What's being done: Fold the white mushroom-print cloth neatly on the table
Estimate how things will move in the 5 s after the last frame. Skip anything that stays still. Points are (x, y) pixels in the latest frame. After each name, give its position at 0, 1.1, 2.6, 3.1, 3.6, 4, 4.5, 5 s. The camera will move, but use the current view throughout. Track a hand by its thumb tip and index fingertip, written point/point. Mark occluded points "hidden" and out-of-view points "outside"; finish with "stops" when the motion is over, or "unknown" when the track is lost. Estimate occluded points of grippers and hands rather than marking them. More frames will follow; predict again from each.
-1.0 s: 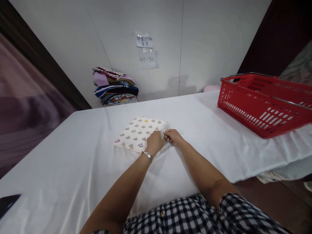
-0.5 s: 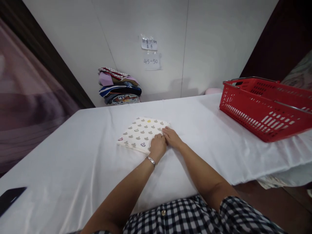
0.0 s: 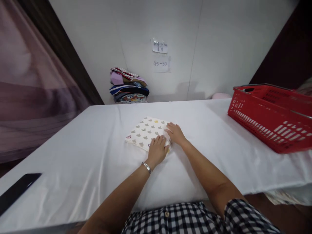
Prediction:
white patterned folded cloth: (150, 135) (152, 136) (157, 131) stops
left hand: (167, 146)/(166, 139) (144, 153)/(147, 144) (146, 143)/(148, 143) (147, 144)/(149, 143) (147, 143)/(149, 142) (148, 144)/(149, 141) (147, 142)/(149, 140) (148, 144)/(150, 142)
right hand: (166, 130)/(164, 127) (156, 152)/(154, 140) (167, 142)/(163, 141) (166, 144)/(163, 141) (167, 141)/(164, 139) (166, 145)/(163, 141) (167, 139)/(163, 136) (167, 142)/(163, 141)

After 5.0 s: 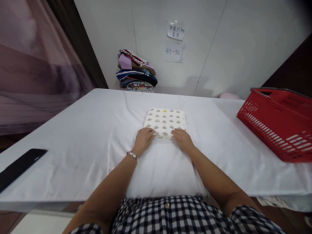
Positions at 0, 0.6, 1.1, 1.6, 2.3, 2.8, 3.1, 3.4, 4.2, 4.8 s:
left hand: (155, 135)/(157, 133) (153, 135)/(155, 131) (152, 134)/(153, 130) (146, 134)/(148, 131) (145, 133)/(148, 131) (145, 134)/(148, 131) (142, 137)/(146, 133) (143, 137)/(147, 133) (157, 131)/(159, 128) (158, 128)/(158, 122)
right hand: (174, 136)/(170, 133) (177, 135)/(171, 131) (175, 137)/(171, 132) (177, 136)/(174, 131) (166, 133)/(162, 132) (166, 135)/(163, 132) (171, 134)/(167, 132) (181, 138)/(175, 133) (163, 136)/(162, 128) (172, 123)/(173, 118)

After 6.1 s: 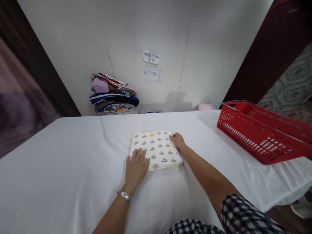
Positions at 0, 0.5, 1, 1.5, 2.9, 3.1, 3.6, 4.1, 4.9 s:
white patterned folded cloth: (156, 150) (156, 149) (156, 149) (154, 150) (154, 150) (155, 150) (155, 151) (158, 161) (155, 154)
right hand: (170, 136)/(172, 138) (172, 135)/(172, 137) (171, 132)/(172, 133) (151, 138)/(153, 130) (158, 137)/(161, 131) (158, 137)/(160, 132) (165, 134)/(165, 135) (176, 149)/(178, 150) (172, 150)/(173, 145)

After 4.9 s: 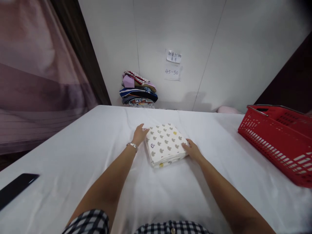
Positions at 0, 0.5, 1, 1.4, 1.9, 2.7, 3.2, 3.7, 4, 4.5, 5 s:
left hand: (148, 129)/(144, 124) (153, 151)/(150, 154) (157, 157)/(154, 166) (155, 157)/(156, 166) (153, 145)/(151, 151) (148, 139)/(148, 143) (150, 142)/(147, 139) (161, 151)/(160, 145) stops
right hand: (183, 143)/(184, 140) (185, 144)/(187, 140) (187, 146)/(187, 140) (171, 160)/(166, 153) (170, 163)/(164, 156) (170, 163)/(164, 156) (169, 164)/(164, 156) (177, 150)/(176, 143) (175, 148)/(175, 142) (169, 135)/(172, 129) (162, 129)/(165, 124)

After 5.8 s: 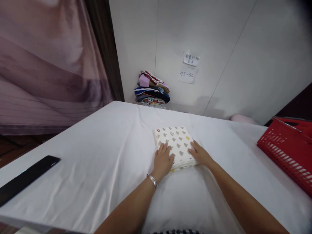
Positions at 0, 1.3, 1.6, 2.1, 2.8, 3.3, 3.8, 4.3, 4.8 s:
white patterned folded cloth: (175, 146) (186, 146) stops
left hand: (173, 155)/(172, 147) (161, 148)/(161, 140) (160, 146)/(161, 139) (160, 155)/(161, 148) (165, 163)/(172, 150) (176, 150)/(175, 144) stops
right hand: (190, 149)/(190, 142) (188, 168)/(187, 156) (189, 167)/(187, 157) (197, 172)/(193, 161) (188, 171)/(188, 157) (180, 174)/(182, 157) (212, 155)/(208, 153) (203, 149)/(205, 153) (203, 149)/(206, 149)

